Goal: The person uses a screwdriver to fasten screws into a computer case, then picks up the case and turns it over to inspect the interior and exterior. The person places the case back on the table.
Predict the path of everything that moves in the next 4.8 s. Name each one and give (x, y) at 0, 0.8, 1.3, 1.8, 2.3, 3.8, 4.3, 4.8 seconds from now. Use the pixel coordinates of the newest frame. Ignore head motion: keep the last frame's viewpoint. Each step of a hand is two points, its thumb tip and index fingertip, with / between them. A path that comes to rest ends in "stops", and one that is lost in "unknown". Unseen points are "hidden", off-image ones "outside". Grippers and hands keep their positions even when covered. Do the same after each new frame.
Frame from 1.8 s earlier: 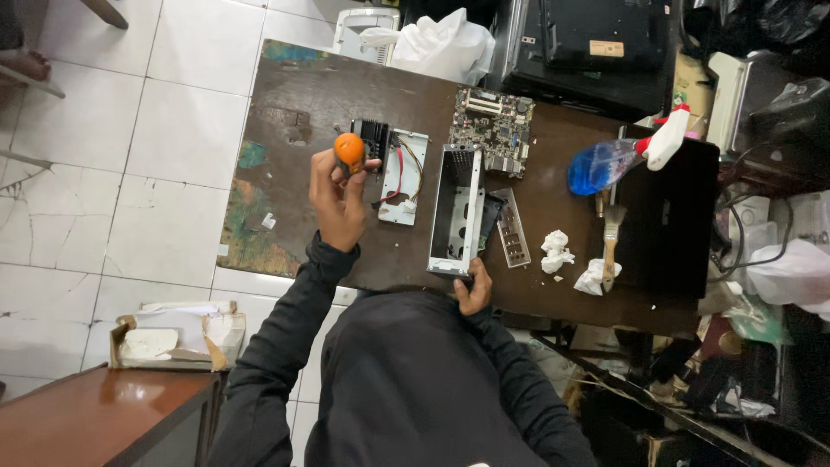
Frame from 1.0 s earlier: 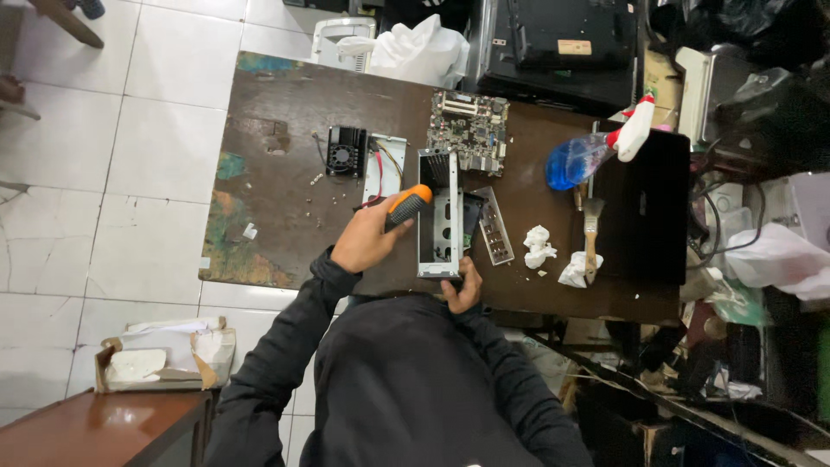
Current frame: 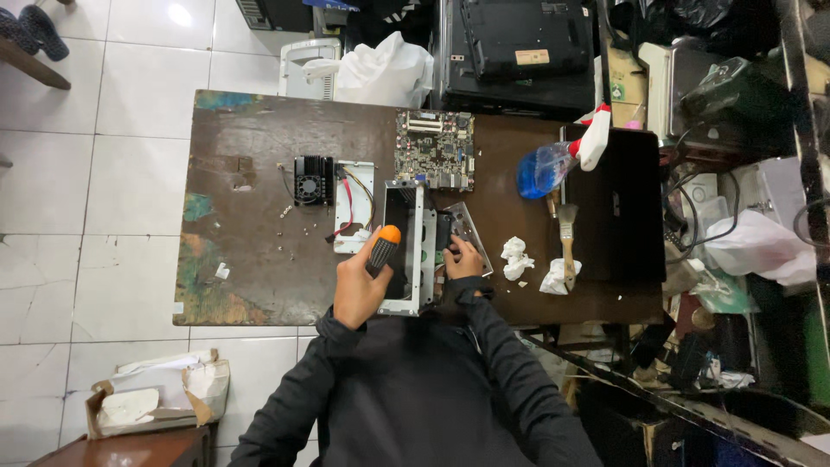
orange and black screwdriver: (381, 253) (392, 239) (405, 236) (423, 238) (407, 238) (399, 243) (376, 234) (369, 230)
metal computer case: (409, 246) (413, 242) (424, 244) (435, 249) (423, 246) (426, 246) (428, 252) (408, 253)
black hard drive with green circuit board: (444, 233) (418, 248) hidden hidden hidden hidden hidden hidden
left hand: (384, 270)/(381, 228) (398, 253)/(398, 220) (410, 254)/(411, 213) (419, 260)/(421, 215) (406, 259)/(408, 213) (422, 256)/(407, 221) (404, 247)/(395, 227) (397, 241)/(390, 222)
right hand: (445, 252)/(451, 236) (432, 247)/(441, 226) (430, 247)/(437, 230) (431, 245)/(439, 228) (428, 234)/(434, 233) (426, 237)/(440, 216) (426, 239)/(436, 220) (427, 242)/(437, 223)

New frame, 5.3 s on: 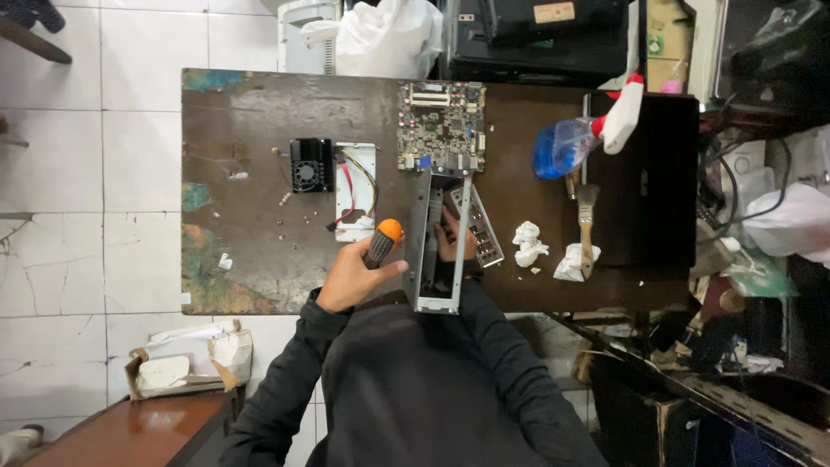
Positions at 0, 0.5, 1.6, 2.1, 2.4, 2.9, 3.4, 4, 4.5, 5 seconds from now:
orange and black screwdriver: (380, 246) (378, 245) (339, 226) (320, 248) (318, 260) (323, 254) (322, 255) (303, 247) (325, 249) (390, 255)
metal computer case: (441, 241) (436, 243) (439, 255) stops
left hand: (410, 265)/(402, 241) (413, 267)/(401, 246) (364, 227)/(365, 226) (337, 249)/(331, 249) (329, 267)/(326, 259) (333, 261)/(330, 257) (333, 263)/(330, 257) (317, 245)/(310, 253) (337, 251)/(332, 249) (393, 275)/(402, 264)
right hand: (435, 226)/(442, 208) (434, 225)/(446, 204) (444, 216)/(444, 205) (454, 216)/(453, 204) (443, 221)/(458, 202) (433, 236)/(436, 215) (433, 252)/(456, 216) (499, 250)/(521, 234) (450, 273)/(461, 246) (435, 278)/(445, 254)

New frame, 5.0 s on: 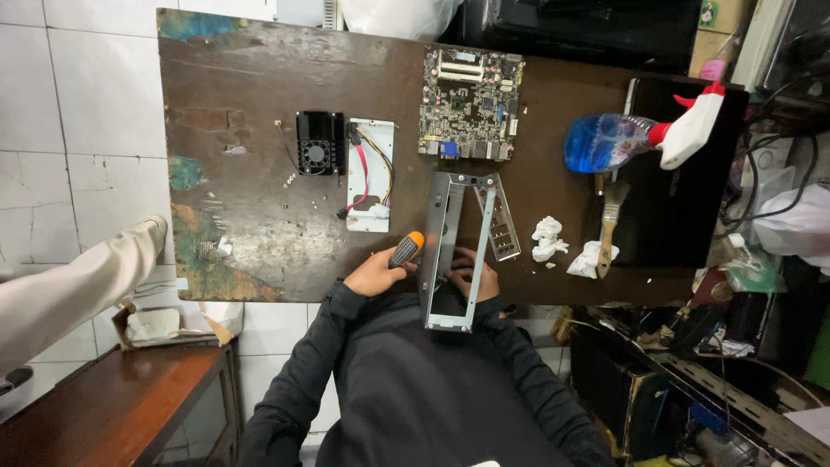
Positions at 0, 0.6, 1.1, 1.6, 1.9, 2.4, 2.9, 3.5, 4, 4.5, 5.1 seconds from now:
orange and black screwdriver: (403, 252) (406, 254) (404, 255) (405, 258) (404, 259) (403, 265) (392, 269) (363, 295) (459, 436) (705, 391) (692, 412)
metal computer case: (455, 250) (459, 250) (456, 250) (461, 250) (460, 249) (458, 247) (452, 241) (446, 285) stops
left hand: (406, 274)/(415, 261) (408, 274)/(417, 263) (407, 278)/(417, 263) (407, 280)/(415, 267) (408, 281)/(416, 268) (408, 288)/(413, 272) (402, 288)/(393, 271) (382, 294)/(384, 286) (456, 437)/(451, 414) (268, 206)/(272, 192) (285, 208)/(281, 209)
right hand: (446, 272)/(458, 246) (449, 274)/(458, 251) (447, 275)/(458, 253) (449, 274)/(449, 263) (451, 275)/(449, 262) (452, 274)/(449, 259) (455, 276)/(456, 255) (511, 289)/(530, 261) (443, 459)/(466, 412) outside/(761, 432) outside/(759, 442)

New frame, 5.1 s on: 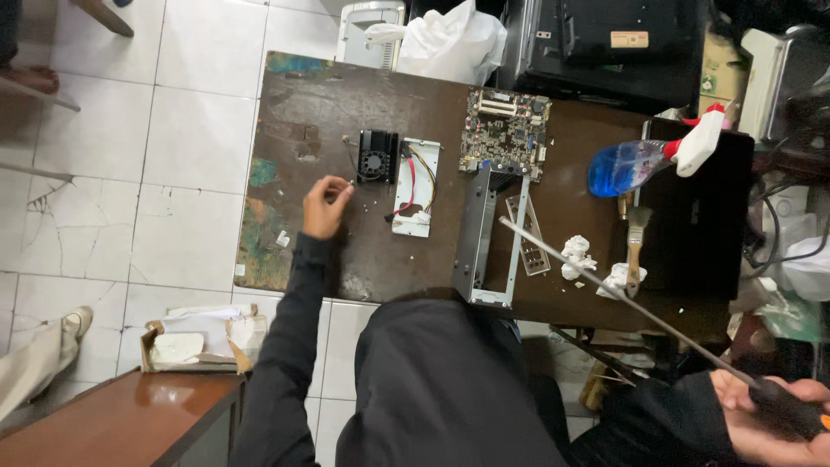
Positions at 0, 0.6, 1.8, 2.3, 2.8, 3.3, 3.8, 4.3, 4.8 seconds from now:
orange and black screwdriver: (739, 375) (710, 370) (687, 346) (767, 357) (648, 261) (635, 238) (618, 236) (616, 236) (612, 230)
small screw: (350, 185) (441, 254) (453, 267) (566, 214) (496, 197) (497, 191) (490, 197) stops
left hand: (352, 189)/(348, 190) (438, 257)/(434, 252) (456, 277)/(455, 252) (478, 236)/(466, 196) (481, 248)/(473, 201) (489, 252)/(481, 203) (486, 249)/(475, 202) stops
right hand: (827, 437)/(813, 401) (814, 422)/(797, 377) (785, 380)/(760, 352) outside (682, 256)/(700, 261) (659, 232)/(683, 236) (639, 231)/(658, 230) (641, 230)/(659, 232) (631, 223)/(650, 228)

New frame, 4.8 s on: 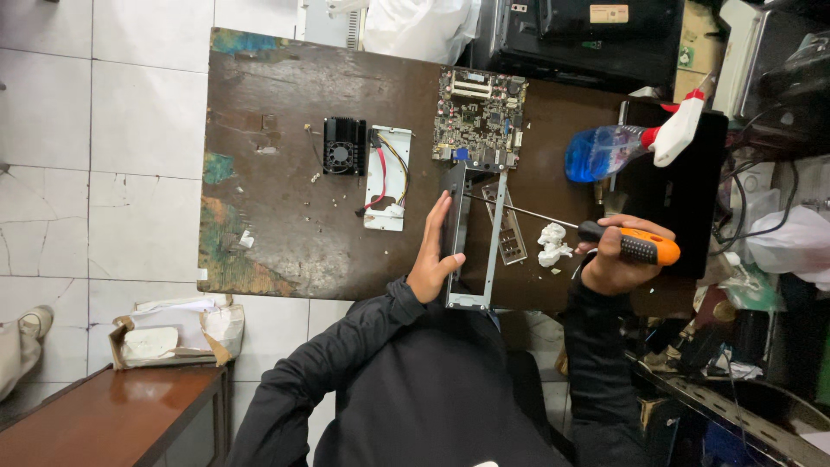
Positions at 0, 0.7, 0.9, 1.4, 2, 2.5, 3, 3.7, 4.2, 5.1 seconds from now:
orange and black screwdriver: (591, 231) (576, 213) (578, 191) (571, 175) (586, 181) (578, 186) (583, 183) (582, 202) (583, 200) (576, 196)
left hand: (467, 256)/(450, 199) (472, 256)/(458, 199) (474, 256)/(461, 200) (516, 200)/(531, 165) (566, 205)/(571, 180) (567, 213)/(577, 172) (567, 197)/(574, 173) (575, 221)/(575, 192) stops
right hand: (610, 225)/(630, 227) (567, 204)/(598, 202) (565, 184)/(636, 170) (597, 179)/(622, 140) (566, 183)/(644, 191) (601, 203)/(602, 180) (608, 201)/(621, 157) (605, 213)/(651, 211) (632, 220)/(620, 189) (605, 187)/(647, 200)

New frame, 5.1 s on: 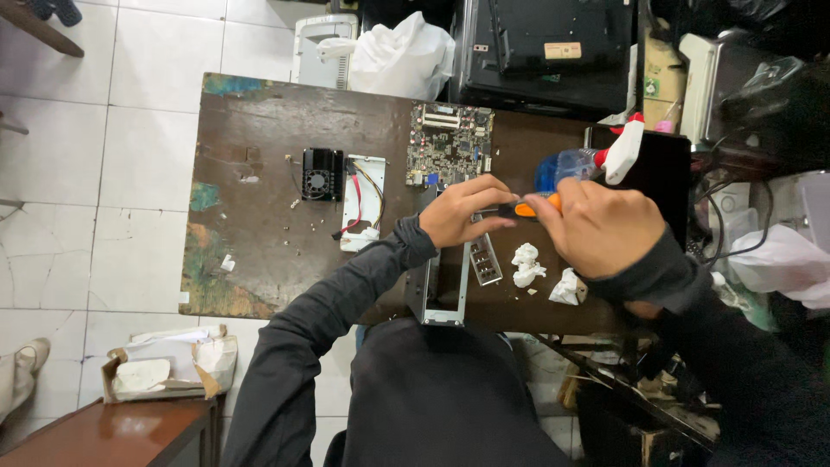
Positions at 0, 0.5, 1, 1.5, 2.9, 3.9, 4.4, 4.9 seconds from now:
orange and black screwdriver: (511, 209) (523, 204) (524, 206) (521, 216) (672, 260) (490, 224) stops
left hand: (511, 226)/(515, 201) (519, 232)/(524, 194) (519, 222)/(522, 199) (510, 226)/(522, 190) (442, 161)/(468, 134) (440, 177)/(456, 180) stops
right hand: (533, 199)/(572, 210) (552, 217)/(570, 200) (538, 207)/(576, 212) (543, 231)/(561, 206) (803, 213)/(804, 194) (485, 227)/(503, 213) stops

